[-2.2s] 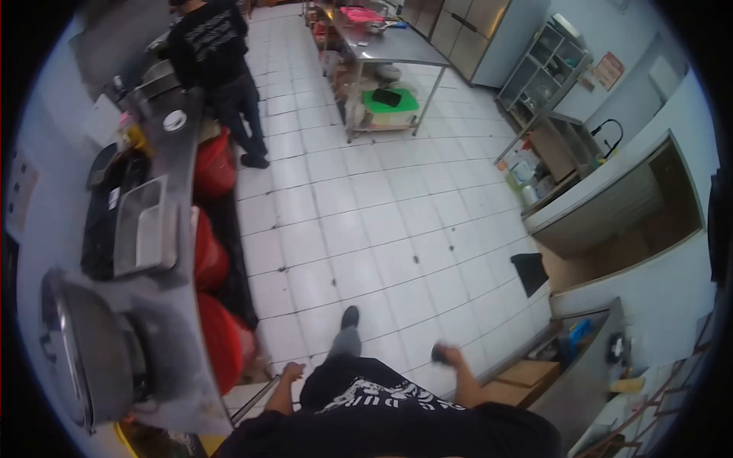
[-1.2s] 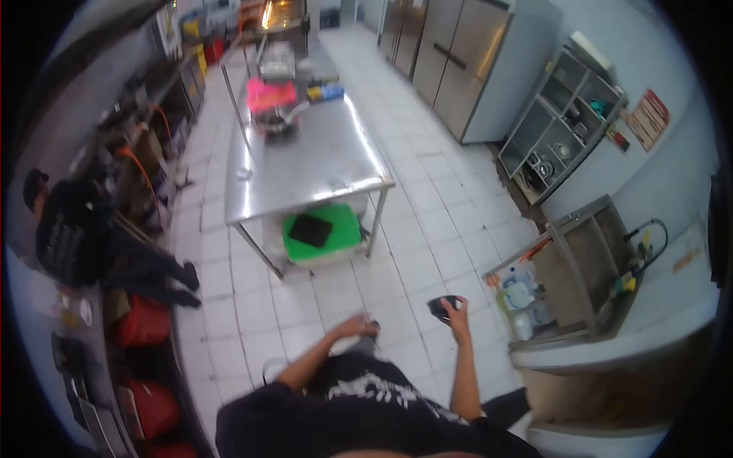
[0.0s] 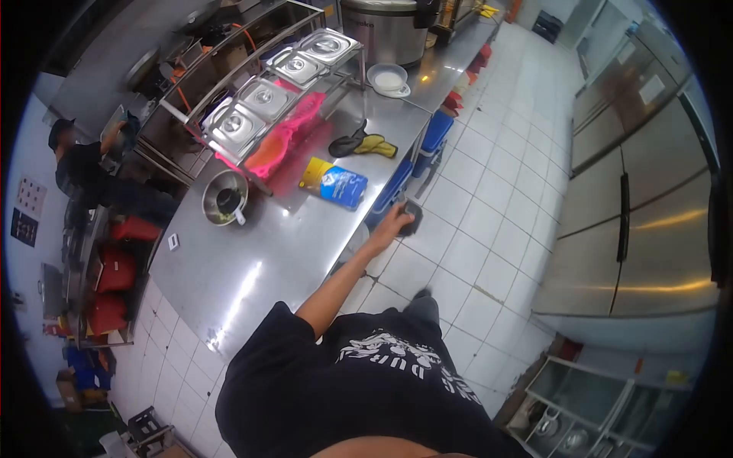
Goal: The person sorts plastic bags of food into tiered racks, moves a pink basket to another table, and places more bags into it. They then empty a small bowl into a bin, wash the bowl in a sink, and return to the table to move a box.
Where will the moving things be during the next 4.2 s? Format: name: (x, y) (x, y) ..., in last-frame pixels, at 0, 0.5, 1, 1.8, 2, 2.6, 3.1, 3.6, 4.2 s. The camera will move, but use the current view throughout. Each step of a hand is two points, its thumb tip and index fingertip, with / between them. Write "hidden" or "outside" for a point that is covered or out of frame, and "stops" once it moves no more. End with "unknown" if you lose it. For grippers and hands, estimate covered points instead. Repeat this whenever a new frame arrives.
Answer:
small black bowl: (409, 218) (410, 121) (449, 97) (426, 41) stops
blue and yellow box: (333, 183) (333, 183) (333, 183) (333, 183) (333, 183) (334, 185) (411, 153) (442, 29) (435, 40)
left hand: (410, 218)/(406, 207) (427, 117)/(411, 96) (454, 89)/(448, 67) (447, 106)/(438, 110) (455, 126)/(448, 131) (509, 295)/(506, 300) (477, 244)/(472, 249) (429, 162)/(424, 168) (442, 151)/(438, 158)
right hand: (435, 381)/(436, 381) (512, 188)/(511, 194) (450, 80)/(450, 88) (435, 54)/(436, 60) (418, 110)/(405, 108) (347, 183)/(337, 162) (423, 143)/(417, 145) (448, 36)/(447, 35) (440, 44)/(439, 45)

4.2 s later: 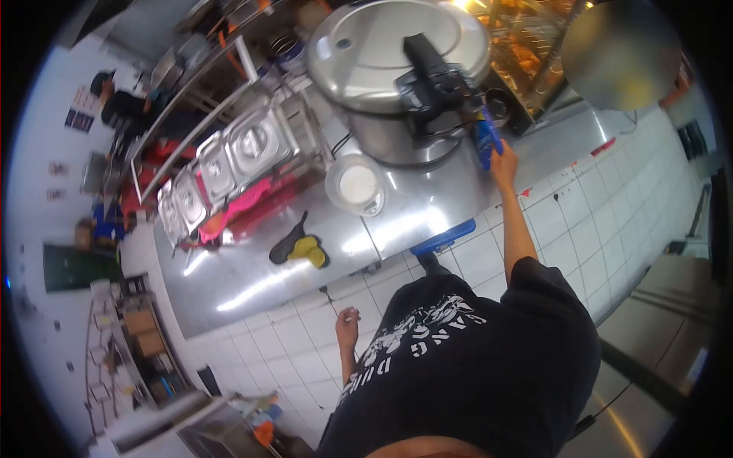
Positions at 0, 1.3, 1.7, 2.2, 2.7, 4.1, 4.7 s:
blue and yellow box: (486, 135) (483, 52) hidden hidden hidden hidden hidden
black and yellow cloth: (298, 247) (298, 247) (298, 247) (293, 245) (249, 272) hidden hidden
long dark spoon: (328, 298) hidden hidden hidden (380, 388) (239, 443) (239, 443)
left hand: (355, 310)/(353, 309) (354, 346)/(358, 346) (364, 350)/(369, 349) (354, 372)/(354, 369) (350, 414)/(355, 413) outside outside
right hand: (491, 145)/(492, 143) (481, 55)/(483, 54) (493, 58)/(501, 58) (305, 272)/(296, 248) (247, 295)/(236, 285) outside outside

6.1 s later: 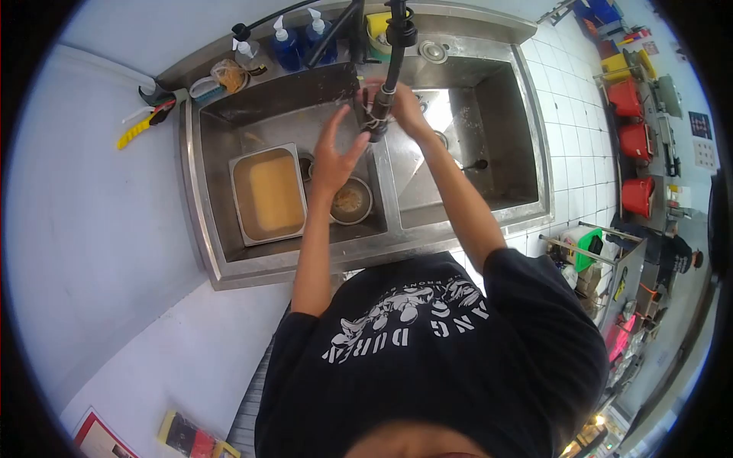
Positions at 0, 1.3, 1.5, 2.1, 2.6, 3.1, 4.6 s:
black spring faucet sprayer: (379, 112) (506, 56) (506, 55) (485, 94) (458, 96) stops
left hand: (361, 134)/(343, 111) (419, 165)/(412, 147) (422, 163)/(416, 144) (484, 122)/(470, 95) (483, 125)/(472, 119) (437, 95)/(455, 96) (416, 95)/(425, 102)
right hand: (384, 87)/(368, 80) (476, 54)/(491, 66) (475, 52)/(490, 66) (462, 79)/(461, 87) (467, 118)/(449, 118) (459, 103)/(449, 107) (413, 99)/(405, 93)

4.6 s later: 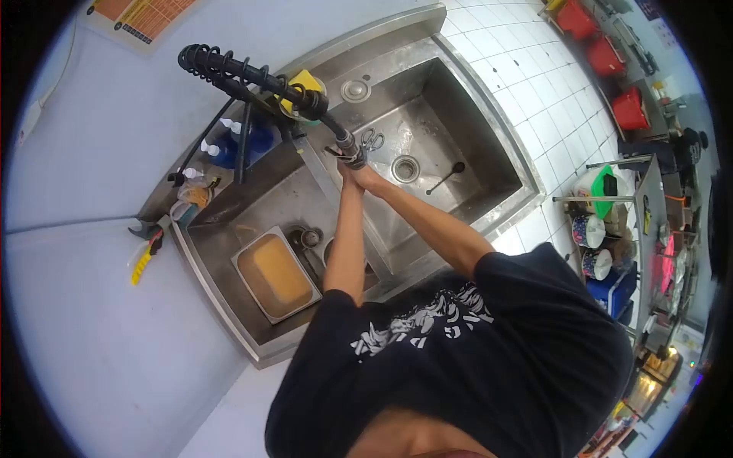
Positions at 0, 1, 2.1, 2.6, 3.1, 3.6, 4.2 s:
left hand: (354, 146)/(366, 146) (309, 136)/(314, 139) (425, 222)/(423, 215) (493, 243)/(488, 240) (499, 241)/(495, 237) (539, 213)/(533, 209) (563, 240)/(558, 235)
right hand: (347, 157)/(340, 151) (396, 156)/(391, 163) (478, 224)/(476, 214) (541, 248)/(541, 248) (521, 308)/(509, 315) (577, 298)/(564, 301) (568, 329)/(558, 328)

